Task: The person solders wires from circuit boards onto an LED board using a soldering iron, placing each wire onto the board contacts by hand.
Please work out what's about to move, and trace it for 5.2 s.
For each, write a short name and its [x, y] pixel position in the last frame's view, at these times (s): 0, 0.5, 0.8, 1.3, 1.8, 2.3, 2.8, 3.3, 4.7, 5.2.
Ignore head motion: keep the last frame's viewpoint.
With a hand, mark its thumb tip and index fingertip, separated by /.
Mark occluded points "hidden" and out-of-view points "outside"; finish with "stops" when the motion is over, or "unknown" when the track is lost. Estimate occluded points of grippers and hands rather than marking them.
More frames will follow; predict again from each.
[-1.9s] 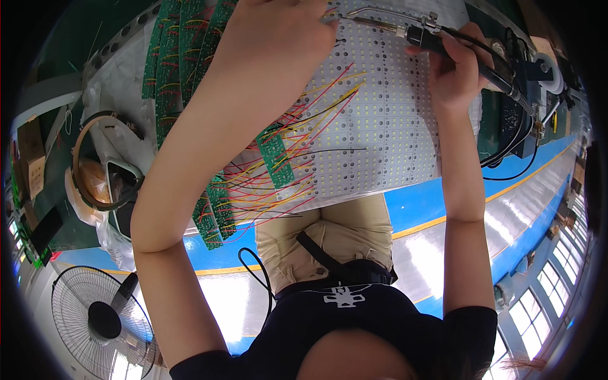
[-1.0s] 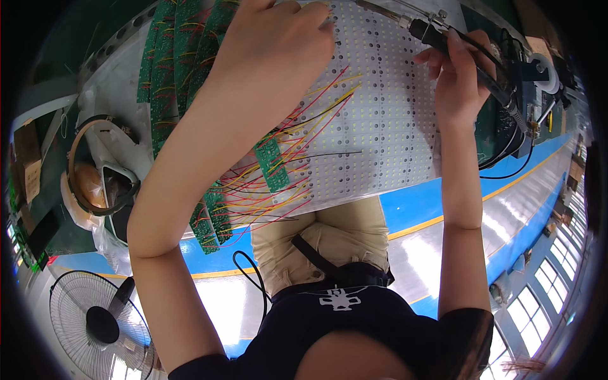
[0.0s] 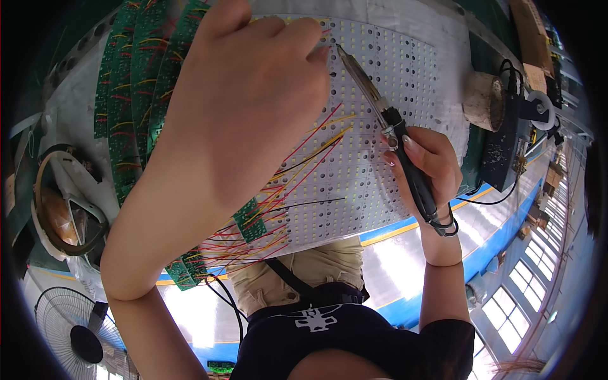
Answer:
left hand: [269, 88]/[309, 50] [269, 86]/[309, 53] [276, 82]/[315, 52] [273, 82]/[306, 52] [281, 80]/[314, 53] [267, 82]/[302, 50] [289, 81]/[327, 52] [295, 81]/[336, 48] [300, 78]/[335, 46] [292, 81]/[327, 51]

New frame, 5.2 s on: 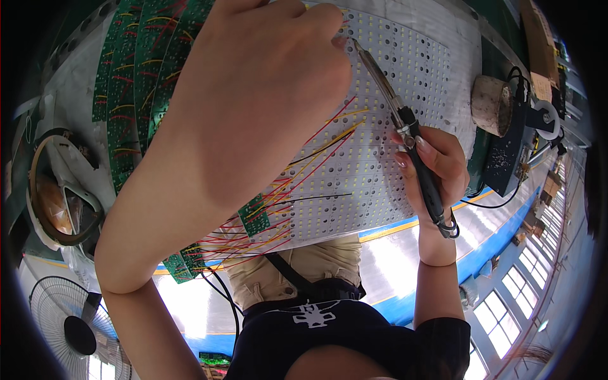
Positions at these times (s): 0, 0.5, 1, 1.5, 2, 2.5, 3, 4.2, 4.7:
soldering iron with black handle: [412, 137] [412, 137] [411, 135] [409, 137] [458, 136] [483, 85] [491, 65] [470, 70] [455, 55]
green circuit board strip with wires: [237, 169] [236, 171] [241, 167] [235, 169] [240, 156] [240, 156] [235, 155] [234, 153] [236, 158]
left hand: [309, 69]/[346, 43] [303, 70]/[344, 44] [309, 68]/[351, 45] [308, 70]/[348, 46] [316, 7]/outside [149, 14]/outside [207, 105]/[203, 96] [253, 111]/[268, 100] [249, 83]/[258, 73]
right hand: [399, 152]/[419, 142] [401, 153]/[419, 142] [399, 150]/[418, 141] [400, 149]/[416, 142] [457, 152]/[467, 142] [493, 96]/[487, 84] [503, 62]/[483, 68] [459, 42]/[444, 71] [461, 44]/[444, 66]

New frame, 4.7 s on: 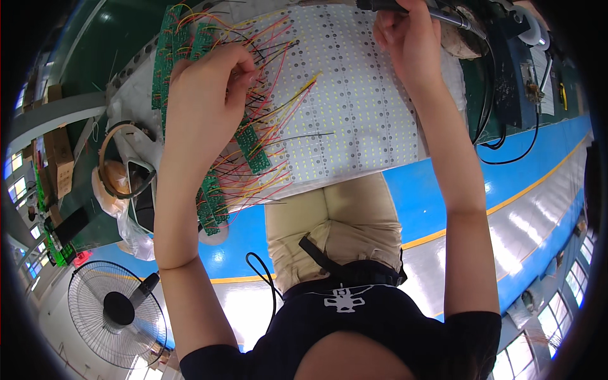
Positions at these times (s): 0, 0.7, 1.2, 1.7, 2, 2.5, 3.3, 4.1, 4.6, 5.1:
soldering iron with black handle: [399, 5] [396, 14] [398, 21] [393, 22] [393, 22] [392, 21] [389, 22] [387, 23] [387, 23] [392, 25]
green circuit board strip with wires: [233, 114] [237, 118] [241, 122] [243, 125] stops
left hand: [246, 77]/[248, 69] [269, 60]/[270, 53] [272, 51]/[272, 45] stops
right hand: outside/[396, 19] [398, 3]/[401, 15] [405, 10]/[409, 15] [404, 10]/[403, 14] [404, 10]/[402, 18] [405, 10]/[402, 20] [399, 9]/[402, 23] [397, 8]/[403, 29] [398, 9]/[402, 25] [404, 11]/[403, 21]

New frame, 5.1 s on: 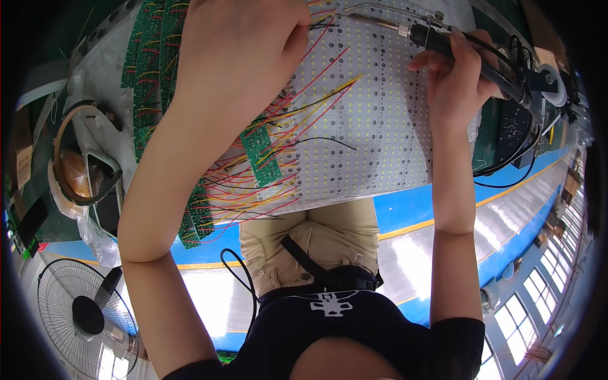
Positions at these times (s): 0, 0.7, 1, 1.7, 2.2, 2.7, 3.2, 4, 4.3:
soldering iron with black handle: [439, 43] [515, 146] [511, 150] [511, 148] [468, 45] [451, 43] [447, 42] stops
green circuit board strip with wires: [250, 123] [244, 113] [245, 114] [244, 119] [247, 106] [248, 107] [249, 112] stops
left hand: [299, 31]/[299, 20] [309, 28]/[303, 18] [313, 25]/[302, 16] [308, 22]/[297, 15] [225, 51]/[227, 40] [237, 71]/[236, 63] [290, 59]/[290, 48] [309, 44]/[322, 36] [310, 42]/[318, 34]
right hand: [459, 36]/[452, 44] [522, 151]/[518, 156] [515, 149]/[511, 151] [522, 160]/[506, 151] [481, 41]/[467, 44] [468, 44]/[459, 44] [464, 41]/[457, 42] [461, 36]/[454, 42] [459, 35]/[453, 43]

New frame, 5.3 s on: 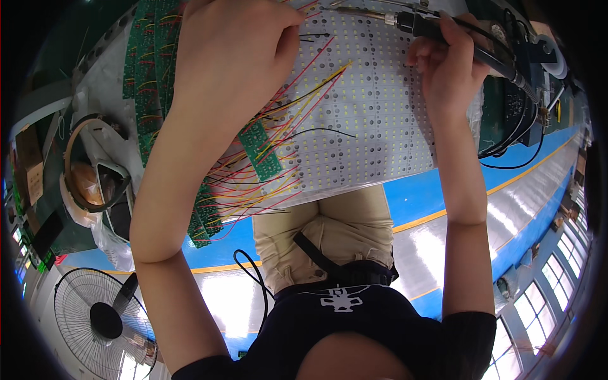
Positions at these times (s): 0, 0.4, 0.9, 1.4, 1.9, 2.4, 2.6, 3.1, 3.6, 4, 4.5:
right hand: [447, 23]/[446, 21] [445, 23]/[442, 22] [445, 22]/[443, 22] [436, 19]/[439, 36] [437, 20]/[439, 36] [439, 20]/[438, 34] [439, 22]/[438, 35] [441, 23]/[439, 34] [440, 23]/[438, 36] [442, 22]/[439, 33] [446, 25]/[443, 33]

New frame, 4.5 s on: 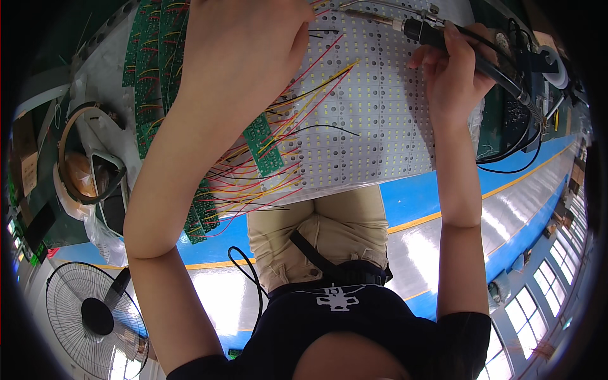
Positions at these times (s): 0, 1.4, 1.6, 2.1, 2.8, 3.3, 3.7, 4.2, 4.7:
soldering iron with black handle: [432, 37] [435, 23] [435, 22] [434, 19] [449, 29] [460, 36] [449, 24] [452, 25] [465, 35]
green circuit board strip with wires: [251, 114] [232, 82] [234, 84] [243, 79] [229, 86] [232, 79] [245, 88] [249, 88] [231, 77]
left hand: [296, 29]/[295, 29] [229, 93]/[209, 100] [231, 89]/[210, 98] [237, 70]/[217, 78] [226, 84]/[210, 96] [224, 72]/[211, 89] [240, 77]/[228, 87] [258, 118]/[236, 122] [235, 104]/[220, 108]
right hand: [453, 30]/[450, 38] [441, 11]/[435, 24] [435, 10]/[431, 22] [430, 7]/[425, 16] [433, 4]/[428, 15] [431, 0]/[426, 12] [437, 3]/[430, 14] stops

